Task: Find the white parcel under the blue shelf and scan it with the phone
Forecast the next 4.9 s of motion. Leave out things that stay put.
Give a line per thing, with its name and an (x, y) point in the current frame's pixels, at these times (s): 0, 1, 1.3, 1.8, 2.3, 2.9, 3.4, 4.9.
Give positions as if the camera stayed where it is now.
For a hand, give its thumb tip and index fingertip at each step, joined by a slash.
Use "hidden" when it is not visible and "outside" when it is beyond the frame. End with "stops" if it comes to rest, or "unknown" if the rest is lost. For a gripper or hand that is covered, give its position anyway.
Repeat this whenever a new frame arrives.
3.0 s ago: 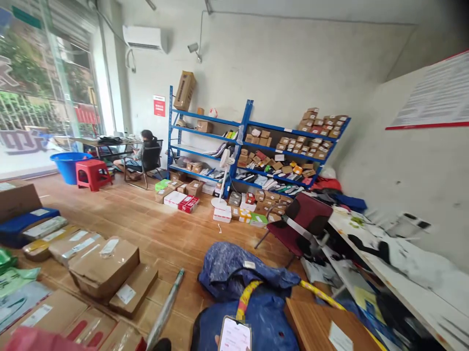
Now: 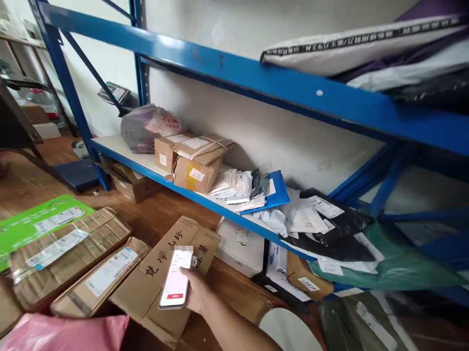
smartphone: (177, 278) (171, 270) (170, 268) (170, 268) (170, 268) (170, 268) (180, 302) (211, 333)
flat white box parcel: (240, 246) (238, 244) (244, 243) (244, 241) (242, 255) (238, 291) stops
right hand: (176, 266)/(170, 273) (246, 251)/(265, 247) (249, 248)/(264, 248) (251, 249)/(265, 250) (254, 272)/(263, 272) (255, 311)/(266, 305) (207, 340)/(199, 311) (219, 350)/(219, 312)

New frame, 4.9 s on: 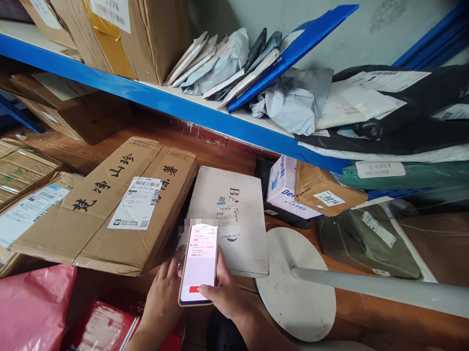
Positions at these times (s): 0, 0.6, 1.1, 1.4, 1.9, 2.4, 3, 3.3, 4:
smartphone: (199, 263) (193, 270) (194, 267) (194, 266) (193, 267) (192, 266) (192, 266) (191, 267) (190, 269)
right hand: (198, 290)/(202, 246) (193, 298)/(196, 248) (194, 296)/(197, 247) (194, 295)/(197, 246) (192, 296)/(197, 247) (191, 296)/(197, 245) (189, 295)/(194, 246) (189, 297)/(194, 247) (188, 298)/(193, 248)

